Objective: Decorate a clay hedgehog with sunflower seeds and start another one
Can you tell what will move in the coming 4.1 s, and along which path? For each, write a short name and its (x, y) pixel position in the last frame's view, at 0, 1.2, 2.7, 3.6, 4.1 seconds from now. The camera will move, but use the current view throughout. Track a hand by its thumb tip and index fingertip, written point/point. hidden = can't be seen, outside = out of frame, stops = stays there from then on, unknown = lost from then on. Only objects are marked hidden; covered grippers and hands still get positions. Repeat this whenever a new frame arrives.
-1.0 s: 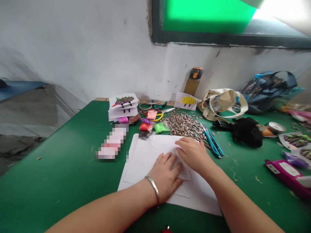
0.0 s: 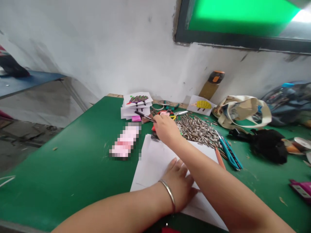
black pen: (145, 116) (182, 157) (213, 166) (238, 160) (199, 168)
orange stick tool: (220, 158) (220, 158) hidden (235, 145) (235, 146)
left hand: (200, 190)/(201, 170) (190, 153)/(187, 160) (183, 176)/(187, 164) stops
right hand: (156, 124)/(154, 123) (186, 183)/(178, 172) (211, 159)/(206, 158) (240, 152)/(237, 152) (194, 161)/(188, 156)

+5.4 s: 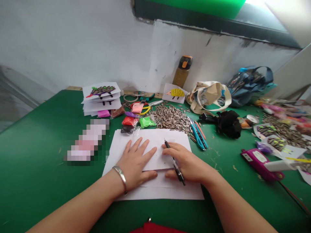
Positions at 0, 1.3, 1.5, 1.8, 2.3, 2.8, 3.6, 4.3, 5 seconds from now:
black pen: (174, 162) (173, 153) (175, 147) (172, 148) (168, 145) (164, 152) (163, 151) (177, 136) (172, 141)
right hand: (167, 175)/(162, 155) (167, 148)/(161, 145) (171, 145)/(166, 139) (170, 143)/(164, 138) (170, 139)/(162, 134) (163, 148)/(155, 144) (162, 149)/(153, 145) (175, 130)/(166, 134) (161, 140)/(160, 146)

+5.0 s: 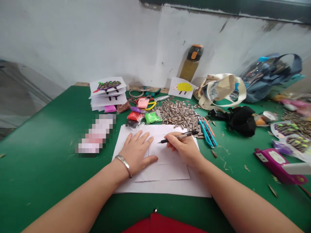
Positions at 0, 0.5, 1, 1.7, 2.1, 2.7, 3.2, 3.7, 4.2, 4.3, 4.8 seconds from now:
black pen: (178, 137) (176, 141) (176, 141) (176, 140) (176, 141) (177, 141) (176, 143) stops
right hand: (167, 136)/(165, 141) (165, 142)/(164, 147) (165, 141)/(164, 146) (165, 142)/(165, 148) (165, 142)/(163, 146) (165, 141)/(165, 148) (164, 144)/(163, 149) stops

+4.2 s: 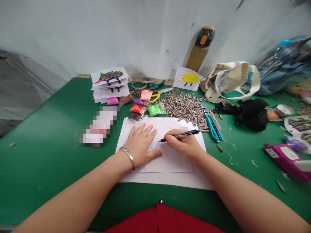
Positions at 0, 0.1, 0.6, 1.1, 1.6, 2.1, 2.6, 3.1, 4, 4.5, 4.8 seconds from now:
black pen: (179, 136) (179, 136) (177, 136) (180, 133) (179, 136) (185, 133) (185, 134) (185, 133) (186, 132) (189, 132) (187, 137)
right hand: (167, 136)/(166, 141) (167, 137)/(165, 141) (166, 137)/(166, 142) (169, 134)/(170, 142) (168, 136)/(167, 141) (172, 134)/(169, 132) (176, 136)/(172, 132) (172, 133)/(169, 135) (178, 130)/(178, 116) (175, 129)/(170, 133) (173, 138)/(170, 140)

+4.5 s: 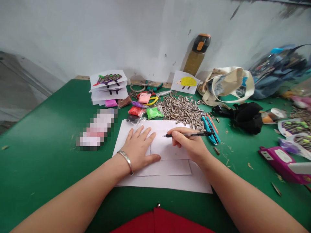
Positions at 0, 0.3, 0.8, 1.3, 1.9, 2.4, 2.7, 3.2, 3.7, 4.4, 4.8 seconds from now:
black pen: (187, 135) (185, 140) (181, 146) (181, 143) (186, 137) (190, 132) (178, 150) (183, 145) (195, 128) (187, 134) (183, 138)
right hand: (173, 132)/(168, 136) (171, 140)/(168, 143) (169, 147)/(167, 151) (170, 146)/(169, 150) (172, 139)/(173, 144) (176, 131)/(176, 131) (166, 151)/(161, 150) (171, 148)/(167, 149) (181, 123)/(178, 129) (172, 134)/(173, 135) (168, 140)/(168, 141)

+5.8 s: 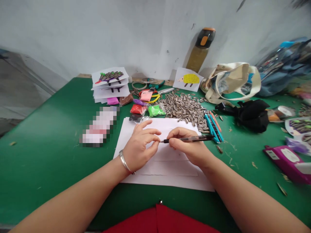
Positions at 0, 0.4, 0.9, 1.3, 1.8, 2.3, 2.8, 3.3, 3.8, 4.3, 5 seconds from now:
black pen: (187, 139) (187, 139) (192, 137) (196, 133) (194, 131) (199, 132) (176, 145) (175, 146) (190, 157) (200, 142) (193, 131)
left hand: (157, 142)/(161, 144) (157, 140)/(160, 142) (154, 136)/(158, 140) (154, 134)/(156, 136) (149, 129)/(151, 134) (141, 120)/(142, 116) (183, 173)/(179, 154) (183, 177)/(176, 160) (166, 161)/(164, 140) (165, 161)/(164, 140) (154, 143)/(150, 133)
right hand: (170, 141)/(168, 141) (170, 140)/(169, 140) (174, 136)/(175, 138) (177, 131)/(179, 134) (182, 128)/(183, 131) (178, 127)/(177, 127) (168, 133)/(172, 137) (167, 135)/(170, 140) (175, 152)/(176, 130) (185, 130)/(179, 125) (176, 130)/(176, 130)

